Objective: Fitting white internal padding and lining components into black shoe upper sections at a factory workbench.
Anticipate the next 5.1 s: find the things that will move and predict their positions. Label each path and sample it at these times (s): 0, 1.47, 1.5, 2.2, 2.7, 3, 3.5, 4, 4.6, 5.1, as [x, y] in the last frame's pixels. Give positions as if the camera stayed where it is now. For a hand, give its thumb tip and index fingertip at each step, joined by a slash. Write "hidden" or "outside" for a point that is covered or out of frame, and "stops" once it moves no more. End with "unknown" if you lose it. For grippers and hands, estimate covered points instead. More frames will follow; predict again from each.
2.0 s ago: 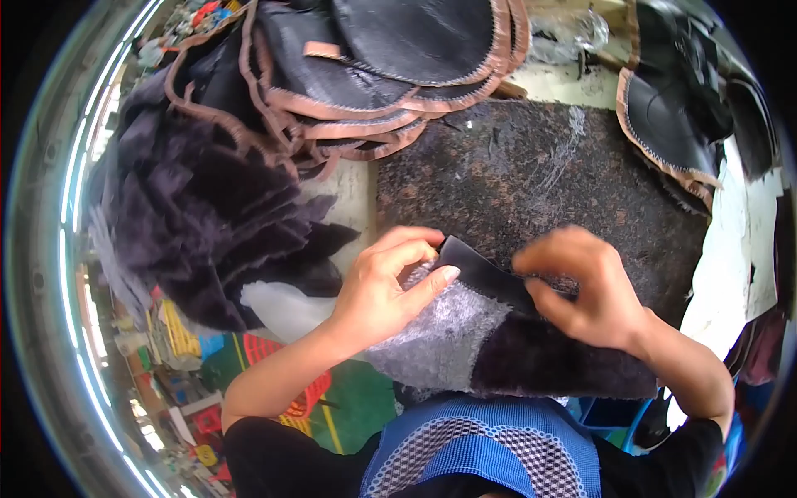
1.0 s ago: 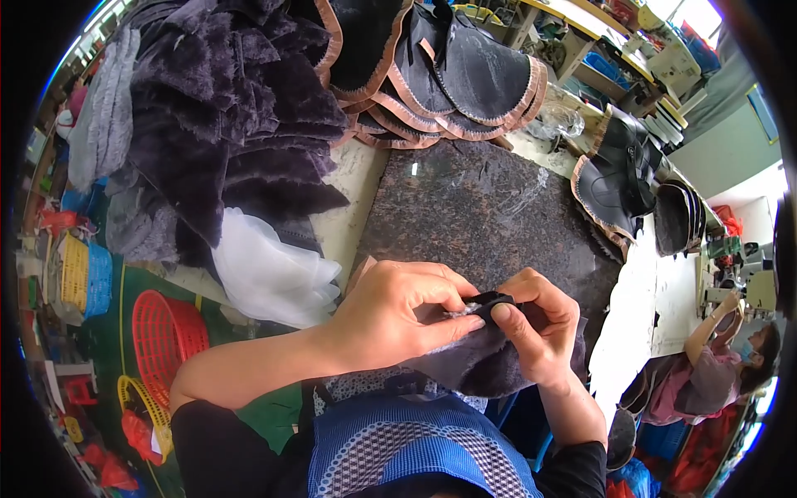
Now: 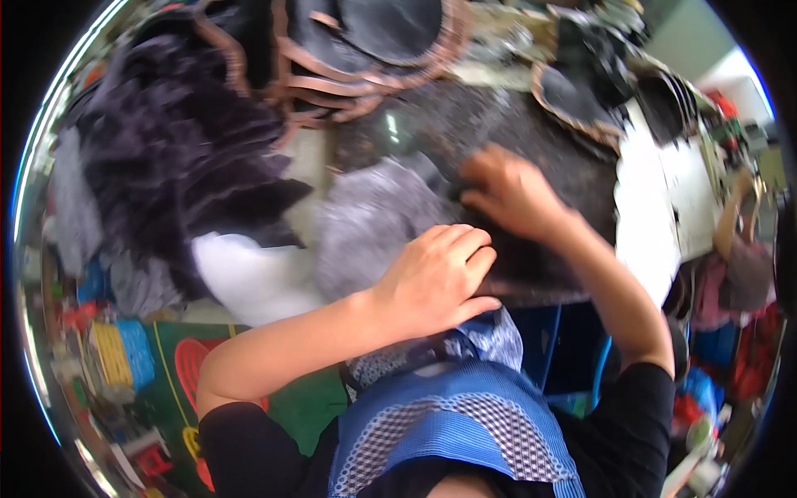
black shoe upper with fur lining: [423, 218] [447, 92] [449, 93] [501, 125] [489, 152] [472, 125] [483, 121] [509, 131] [458, 199] [476, 221]
left hand: [486, 302]/[488, 254] [415, 113]/[377, 70] [419, 106]/[376, 78] [461, 123]/[389, 118] [494, 197]/[497, 153] [476, 149]/[477, 121] [468, 197]/[466, 162] [467, 176]/[477, 136] [396, 247]/[384, 226] [411, 189]/[393, 165]
right hand: [470, 198]/[474, 177] [525, 33]/[503, 58] [523, 33]/[504, 58] [546, 49]/[526, 45] [505, 32]/[534, 44] [605, 44]/[542, 46] [591, 40]/[552, 82] [631, 51]/[592, 71] [524, 272]/[533, 207] [507, 266]/[492, 240]

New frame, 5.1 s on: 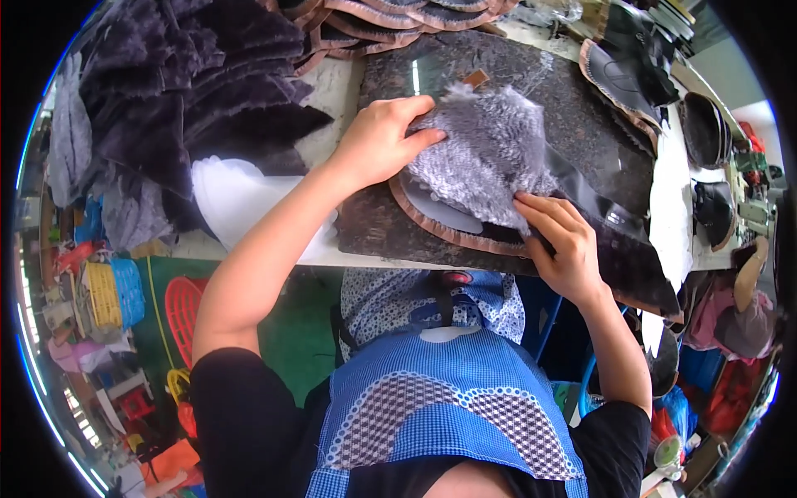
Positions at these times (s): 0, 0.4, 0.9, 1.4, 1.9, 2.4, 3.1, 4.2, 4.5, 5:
black shoe upper with fur lining: [511, 181] [498, 178] [515, 180] [508, 182] outside [654, 74] [577, 196] [654, 76] [648, 81] [648, 81]
left hand: [445, 136]/[428, 108] [433, 153]/[423, 133] [462, 172]/[474, 138] [449, 126]/[445, 114] [532, 0]/[539, 19] [524, 27]/[567, 9] [546, 188]/[543, 164] outside outside [418, 1]/outside
right hand: [533, 236]/[523, 204] [500, 262]/[481, 216] [576, 146]/[563, 111] [536, 154]/[546, 143] [520, 74]/outside [694, 56]/[674, 35] [613, 109]/[593, 118] [679, 89]/[683, 88] [708, 129]/[709, 126] [630, 241]/[629, 222]

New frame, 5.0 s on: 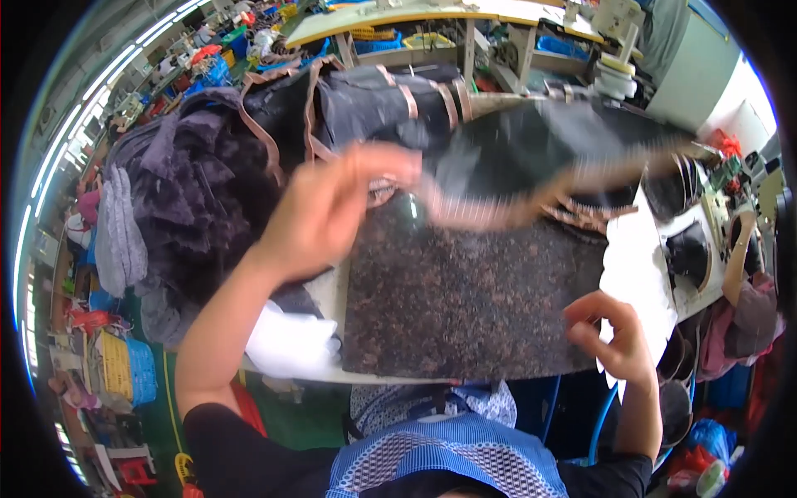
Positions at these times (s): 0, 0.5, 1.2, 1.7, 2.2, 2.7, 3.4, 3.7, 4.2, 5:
black shoe upper with tan trim: [536, 156] [425, 321] [412, 312] stops
white notched heel padding: hidden hidden hidden [700, 326] [749, 323] [616, 359] [456, 369] [468, 441] [479, 354] [483, 348]
left hand: [365, 192]/[403, 171] [452, 405]/[483, 370] [571, 366]/[605, 337] [588, 353]/[595, 317] [594, 352]/[597, 316] [589, 333]/[589, 330] [447, 333]/[433, 341] [448, 437]/[433, 432] [451, 332]/[435, 342] [467, 346]/[479, 325]
right hand: [572, 333]/[572, 316] [536, 340]/[544, 307] [628, 364]/[641, 321] [709, 333]/[712, 325] [760, 340]/[764, 335] [668, 335]/[707, 298] [627, 336]/[645, 309] [499, 442]/[495, 445] [511, 342]/[516, 358] [481, 373]/[494, 339]

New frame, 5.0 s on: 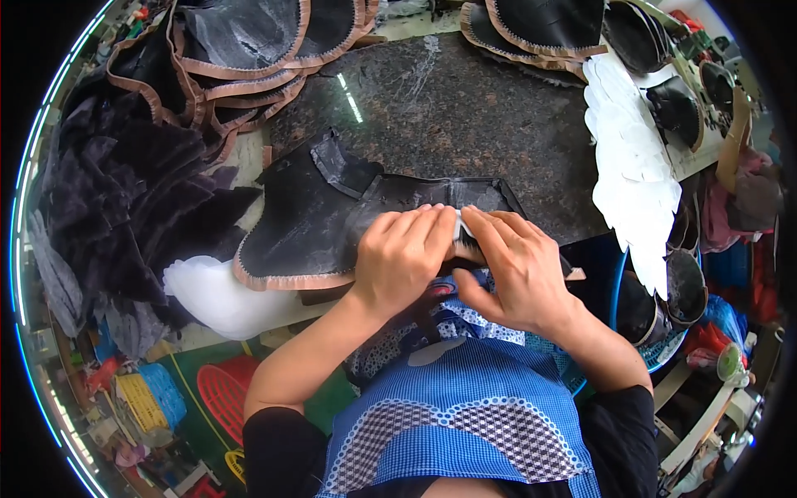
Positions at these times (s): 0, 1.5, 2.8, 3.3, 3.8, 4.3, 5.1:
black shoe upper with tan trim: [374, 218] [374, 218] [374, 218] [374, 218] [429, 167] [388, 187] [388, 187]
white notched heel padding: [461, 227] hidden [483, 211] stops
white half-moon toe padding: hidden [221, 305] [254, 325] [373, 150] [287, 236] [290, 232] [285, 224]
left hand: [444, 234]/[450, 204] [248, 311]/[219, 312] [294, 346]/[303, 309] [395, 307]/[354, 262] [354, 282]/[335, 287] [342, 285]/[323, 258] [327, 240]/[315, 241]
right hand: [470, 264]/[474, 217] [272, 281]/[230, 285] [353, 350]/[325, 344] [401, 127]/[399, 137] [312, 221]/[329, 225] [319, 232]/[340, 218] [391, 218]/[360, 200]

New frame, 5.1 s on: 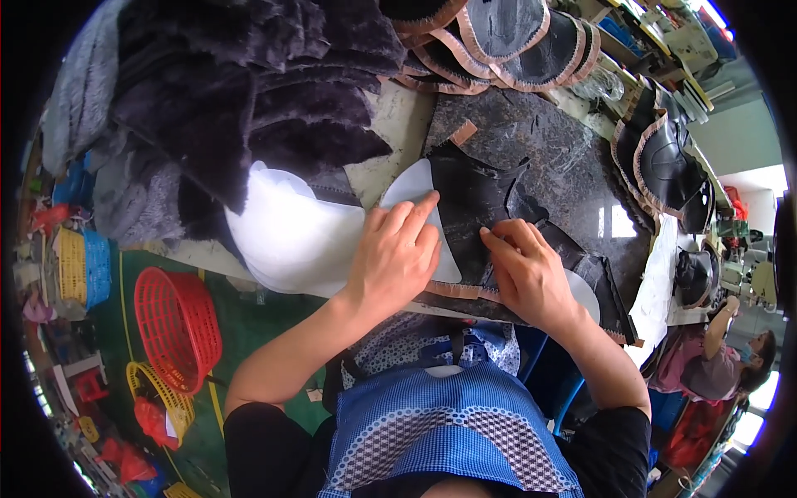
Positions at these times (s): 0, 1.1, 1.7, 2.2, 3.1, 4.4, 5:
white half-moon toe padding: [417, 212] [419, 234] [419, 234] [419, 234] [419, 234] hidden hidden
purple and grey fur lining: hidden hidden hidden [292, 236] [440, 419] [532, 294] [540, 285]

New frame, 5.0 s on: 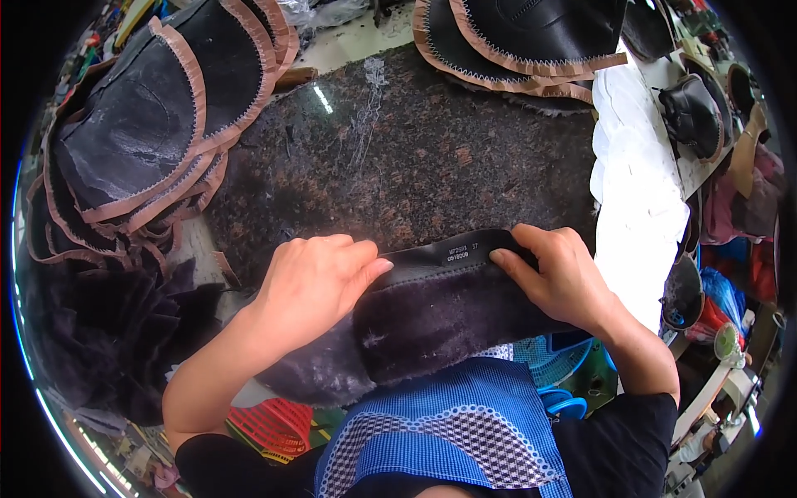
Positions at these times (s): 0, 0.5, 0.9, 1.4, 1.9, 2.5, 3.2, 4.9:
black shoe upper with tan trim: [349, 280] [349, 280] [368, 251] [358, 255] [320, 257] [312, 258] [298, 296] [421, 197]
purple and grey fur lining: [405, 317] [377, 329] [365, 325] [358, 329] [336, 325] [333, 326] [324, 379] hidden
left hand: [384, 265]/[355, 272] [342, 307]/[323, 298] [328, 272]/[295, 267] [314, 249]/[286, 240] [287, 271]/[274, 267] [279, 272]/[261, 281] [276, 335]/[267, 314] [338, 316]/[335, 305]
right hand: [500, 259]/[527, 262] [468, 306]/[428, 276] [467, 305]/[426, 278] [420, 297]/[352, 263] [396, 309]/[344, 263] [379, 293]/[345, 267] [308, 332]/[299, 330] [694, 190]/[547, 203]

